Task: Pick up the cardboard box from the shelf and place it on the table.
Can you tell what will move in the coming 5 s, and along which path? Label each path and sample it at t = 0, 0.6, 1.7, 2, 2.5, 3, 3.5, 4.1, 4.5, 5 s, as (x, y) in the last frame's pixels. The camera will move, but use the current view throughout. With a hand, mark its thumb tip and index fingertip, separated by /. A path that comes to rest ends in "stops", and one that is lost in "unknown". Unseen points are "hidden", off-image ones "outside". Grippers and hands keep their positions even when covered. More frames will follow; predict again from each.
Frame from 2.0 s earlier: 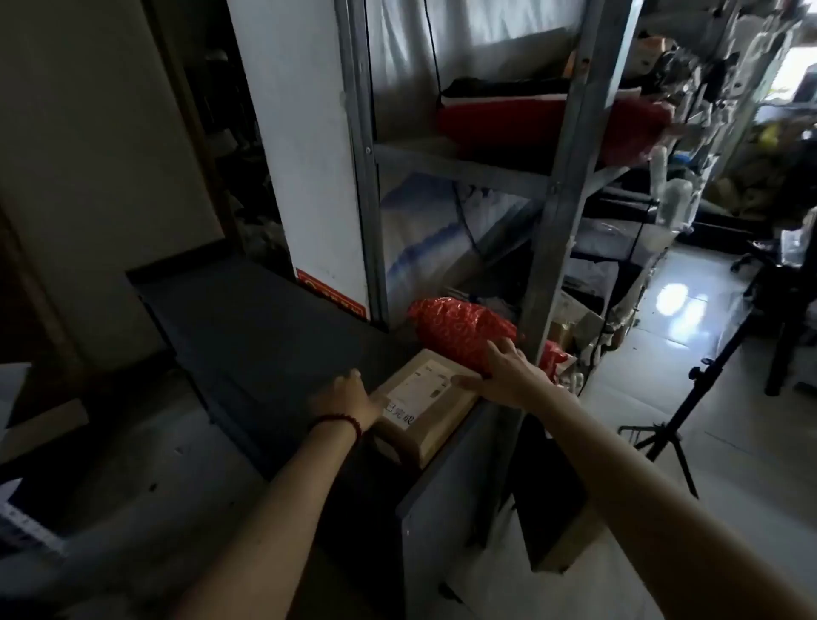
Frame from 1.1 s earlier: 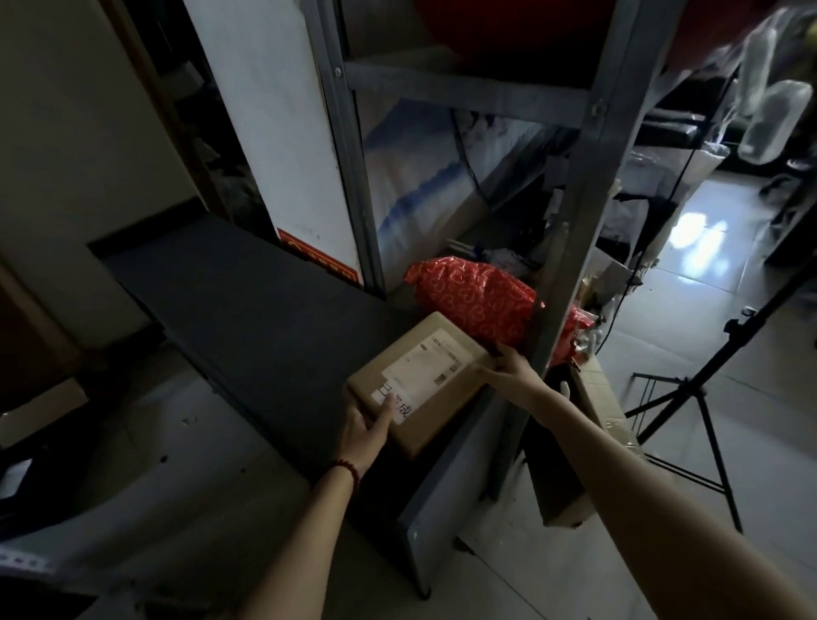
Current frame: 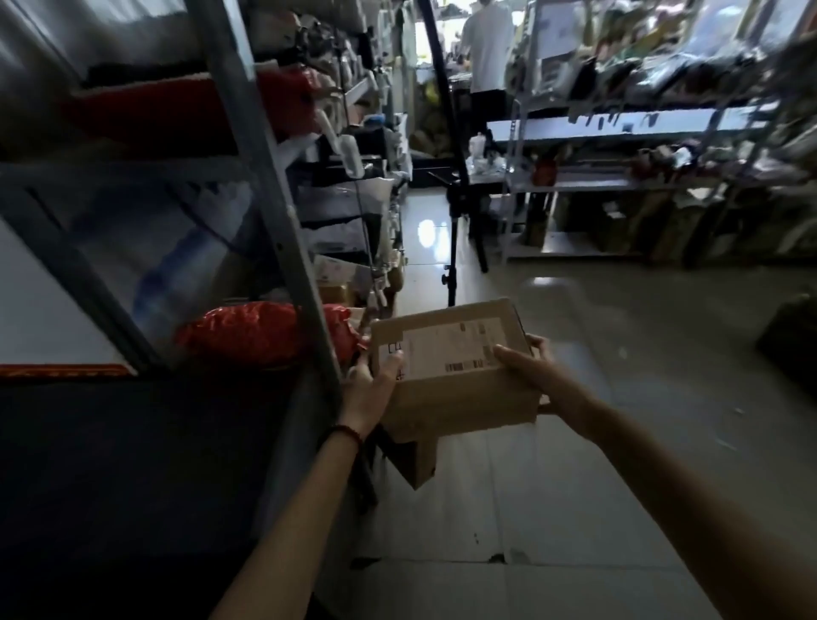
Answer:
cardboard box with white labels: (453, 368) (559, 358) (619, 230) (613, 207) (593, 179) (561, 141) (519, 131) (493, 111) (467, 110) (450, 99)
left hand: (397, 349)/(383, 345) (522, 349)/(494, 321) (594, 228)/(569, 220) (592, 202)/(573, 199) (577, 180)/(560, 177) (550, 142)/(536, 139) (505, 134)/(499, 133) (485, 110)/(475, 113) (459, 109)/(451, 111) (441, 103)/(436, 103)
right hand: (494, 351)/(511, 334) (614, 352)/(627, 346) (649, 224)/(658, 221) (639, 202)/(647, 201) (614, 172)/(615, 172) (578, 140)/(573, 140) (540, 130)/(536, 131) (509, 111)/(507, 113) (480, 114)/(480, 113) (461, 98)/(464, 99)

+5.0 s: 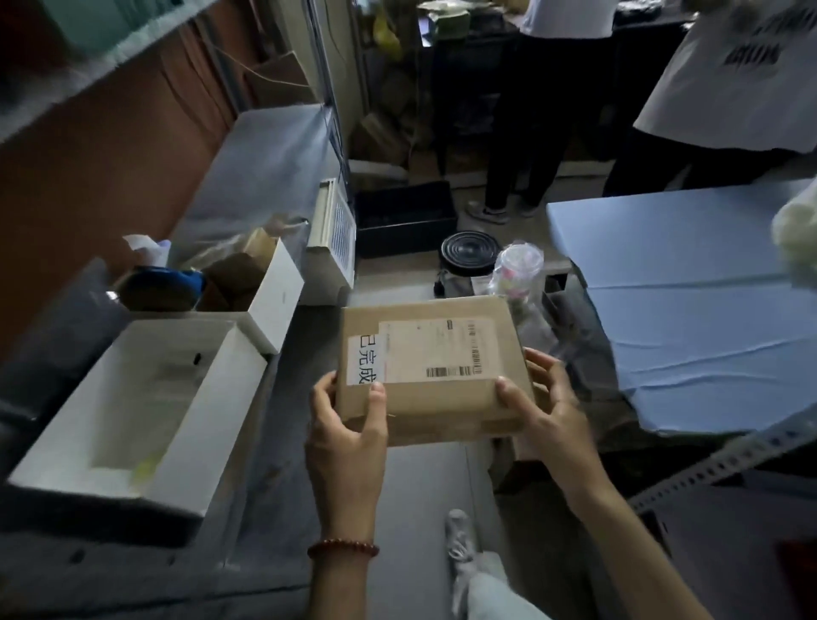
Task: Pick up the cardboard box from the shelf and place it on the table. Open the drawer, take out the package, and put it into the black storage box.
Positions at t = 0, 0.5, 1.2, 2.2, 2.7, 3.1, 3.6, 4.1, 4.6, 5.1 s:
cardboard box with white labels: (431, 367) (379, 226) (357, 152) (316, 126) (293, 143) (282, 169) stops
left hand: (377, 383)/(345, 366) (347, 198)/(322, 201) (326, 123)/(311, 123) (317, 97)/(296, 105) (305, 118)/(289, 122) (303, 149)/(288, 149) (337, 149)/(332, 155) (365, 168)/(360, 175) (366, 223)/(369, 227) (359, 254)/(363, 262)
right hand: (501, 380)/(516, 344) (414, 197)/(433, 184) (378, 109)/(385, 107) (341, 72)/(338, 74) (315, 96)/(307, 90) (308, 125)/(294, 124) (333, 121)/(327, 123) (364, 133)/(360, 137) (365, 189)/(365, 191) (364, 229)/(368, 229)

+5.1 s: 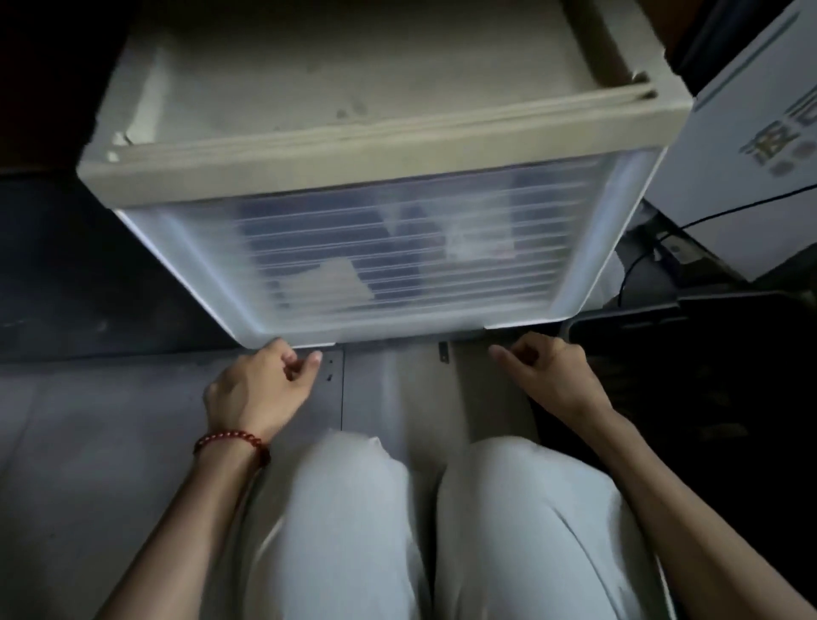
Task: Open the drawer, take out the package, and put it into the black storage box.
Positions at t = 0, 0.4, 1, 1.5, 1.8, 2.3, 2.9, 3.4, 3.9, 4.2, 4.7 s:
translucent ribbed drawer flap: (402, 256) (402, 256) (396, 264) (391, 311) (386, 356) (372, 370) (379, 235) (384, 195) stops
black plastic package with label: (334, 275) (334, 275) (334, 275) (334, 275) (334, 275) (334, 275) (334, 275) (334, 275) (334, 275) (325, 270) (321, 252)
left hand: (317, 348)/(292, 368) (334, 359)/(332, 368) (343, 322)/(343, 329) (245, 402)/(235, 414) (206, 443)/(130, 405) (152, 500)/(52, 395) (200, 284)/(136, 284) (253, 253)/(199, 217) (307, 256)/(292, 260) (308, 301)/(270, 256) (326, 268)/(248, 227)
right hand: (493, 350)/(511, 367) (465, 347)/(468, 367) (459, 304)/(461, 315) (553, 377)/(554, 386) (602, 413)/(667, 356) (646, 445)/(727, 320) (581, 239)/(640, 209) (541, 215)/(594, 176) (459, 238)/(489, 222) (374, 285)/(398, 250) (331, 274)/(382, 225)

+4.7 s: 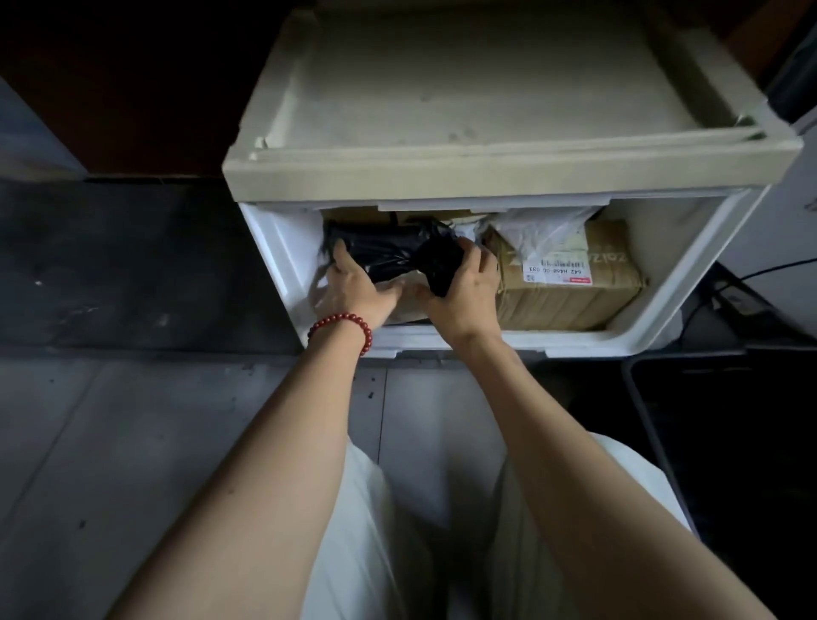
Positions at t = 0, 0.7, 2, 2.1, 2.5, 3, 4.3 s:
black plastic package with label: (396, 265) (406, 267) (445, 326) (441, 323) (444, 297) (436, 311) (609, 327)
left hand: (403, 278)/(334, 234) (395, 244)/(345, 245) (438, 286)/(368, 254) (414, 267)/(346, 247) (442, 298)/(387, 250) (411, 281)/(392, 286) (613, 261)/(539, 272)
right hand: (412, 283)/(462, 242) (431, 276)/(465, 264) (484, 274)/(524, 263) (501, 260)/(535, 255) (461, 341)/(488, 262) (491, 270)/(487, 279) (655, 282)/(705, 271)

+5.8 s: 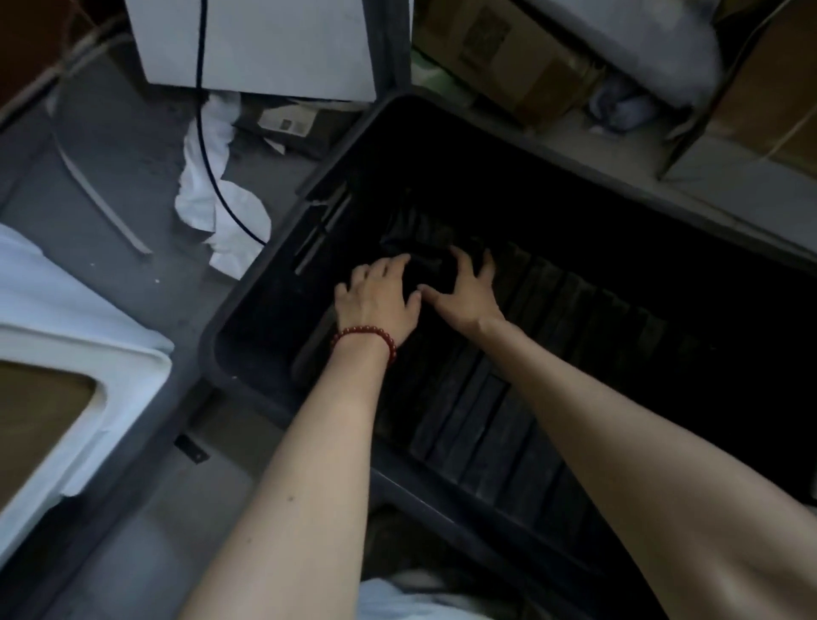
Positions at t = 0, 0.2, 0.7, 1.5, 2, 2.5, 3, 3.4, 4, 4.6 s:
left hand: (417, 285)/(402, 244) (390, 294)/(372, 260) (291, 309)/(258, 274) outside outside outside outside outside unknown
right hand: (419, 283)/(453, 242) (424, 291)/(455, 242) (349, 316)/(370, 254) outside outside outside outside outside outside outside

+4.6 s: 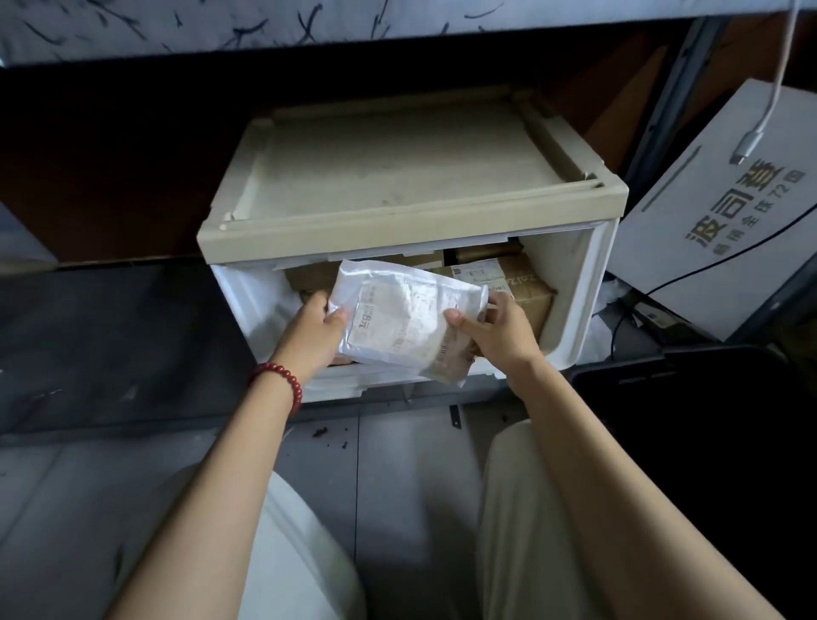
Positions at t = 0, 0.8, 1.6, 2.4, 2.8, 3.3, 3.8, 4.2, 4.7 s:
white padded envelope: (406, 320) (408, 323) (405, 314) (417, 331) (544, 368) (696, 466) (717, 494) (732, 444) (728, 434)
left hand: (344, 305)/(345, 310) (363, 301)/(351, 289) (382, 304)/(350, 295) (368, 282)/(340, 290) (507, 309)/(485, 318) (666, 408)/(665, 391) (651, 490)/(697, 442) (703, 432)/(728, 422) (714, 440)/(715, 412)
right hand: (444, 311)/(468, 304) (485, 299)/(463, 313) (450, 300)/(476, 327) (466, 290)/(493, 321) (618, 349)/(631, 384) (768, 499)/(792, 514) (727, 520)/(775, 534) (739, 464)/(787, 471) (722, 466)/(757, 453)

